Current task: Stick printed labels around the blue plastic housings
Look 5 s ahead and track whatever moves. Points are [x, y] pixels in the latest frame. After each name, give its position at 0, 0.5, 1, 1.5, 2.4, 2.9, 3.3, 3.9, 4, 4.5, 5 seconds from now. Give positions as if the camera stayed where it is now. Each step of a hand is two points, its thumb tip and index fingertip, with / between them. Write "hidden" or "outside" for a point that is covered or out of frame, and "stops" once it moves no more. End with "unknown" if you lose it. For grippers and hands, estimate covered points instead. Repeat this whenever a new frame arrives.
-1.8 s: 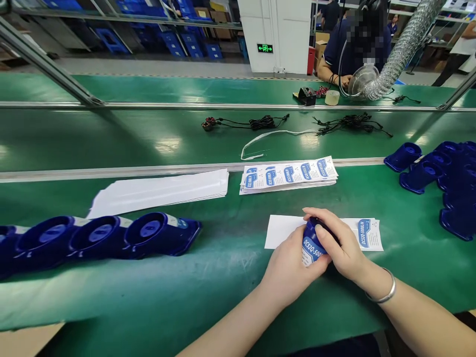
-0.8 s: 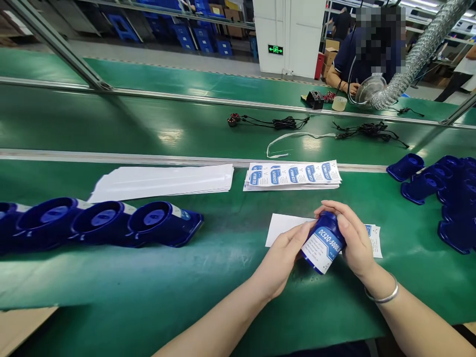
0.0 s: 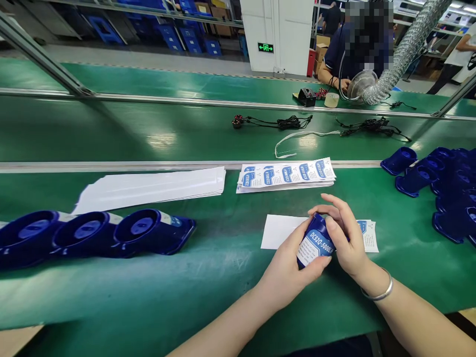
blue plastic housing with label: [316, 243] [323, 242] [314, 242] [309, 239] [305, 251] [306, 256] [308, 246] [308, 259] [309, 257] [317, 241] [319, 233]
left hand: [327, 255]/[320, 217] [312, 230]/[319, 220] [325, 251]/[320, 222] [319, 238]/[312, 220] [308, 225]/[316, 230] [319, 240]/[315, 234] [332, 269]/[318, 229] [323, 259]/[318, 242] [325, 264]/[320, 241] [334, 299]/[327, 223] [324, 258]/[320, 223]
right hand: [328, 221]/[324, 199] [339, 216]/[332, 194] [328, 215]/[329, 190] [324, 212]/[313, 197] [317, 224]/[305, 215] [312, 226]/[301, 221] [308, 233]/[300, 223] [309, 232]/[300, 228] [310, 231]/[302, 226] [333, 206]/[318, 203] [334, 208]/[321, 202]

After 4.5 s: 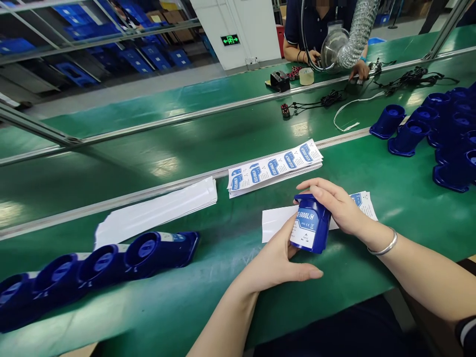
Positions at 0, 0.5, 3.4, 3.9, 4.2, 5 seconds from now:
blue plastic housing with label: [311, 224] [315, 215] [238, 232] stops
pair of blue plastic housings: [15, 299] [15, 299] outside outside outside outside
left hand: [326, 276]/[315, 206] [312, 241]/[308, 208] unknown

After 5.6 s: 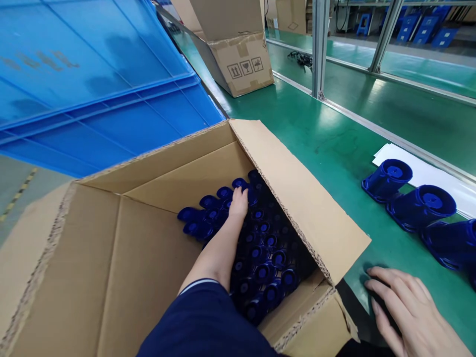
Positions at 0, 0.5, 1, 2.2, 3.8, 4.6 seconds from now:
blue plastic housing with label: [421, 208] [421, 208] [421, 208] [414, 178] hidden [263, 204]
blue plastic housing with label: [387, 179] [387, 179] [387, 179] [378, 148] hidden [245, 205]
left hand: [253, 199]/[249, 193] [248, 216]/[245, 209] [261, 148]/[253, 149] [398, 190]/[391, 180] unknown
right hand: [377, 307]/[365, 288] [375, 307]/[364, 286] [372, 297]/[362, 281] [383, 299]/[373, 298] [379, 299]/[370, 291] [379, 299]/[371, 292]

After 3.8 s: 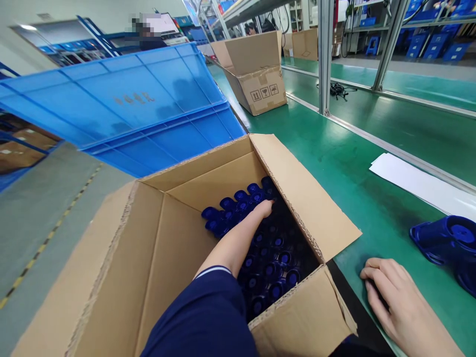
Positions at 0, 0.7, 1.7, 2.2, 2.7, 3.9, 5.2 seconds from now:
blue plastic housing with label: [469, 273] [469, 273] [469, 273] [469, 273] [473, 258] [251, 220] [263, 216]
blue plastic housing with label: [445, 241] [445, 241] [445, 241] [445, 241] [441, 221] [235, 225] [247, 223]
right hand: [368, 287]/[361, 280] [368, 287]/[362, 280] [369, 283]/[360, 279] [365, 274]/[361, 269] [367, 279]/[361, 271] [373, 292]/[366, 285] [371, 296]/[367, 284]

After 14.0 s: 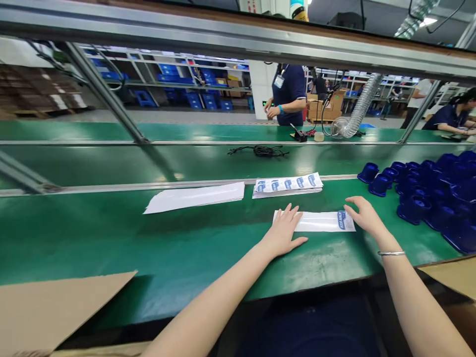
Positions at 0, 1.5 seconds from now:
white label backing strip: [315, 221] [223, 183]
left hand: [307, 239]/[305, 214] [259, 192]/[257, 171]
right hand: [345, 207]/[344, 204] [399, 187]/[424, 177]

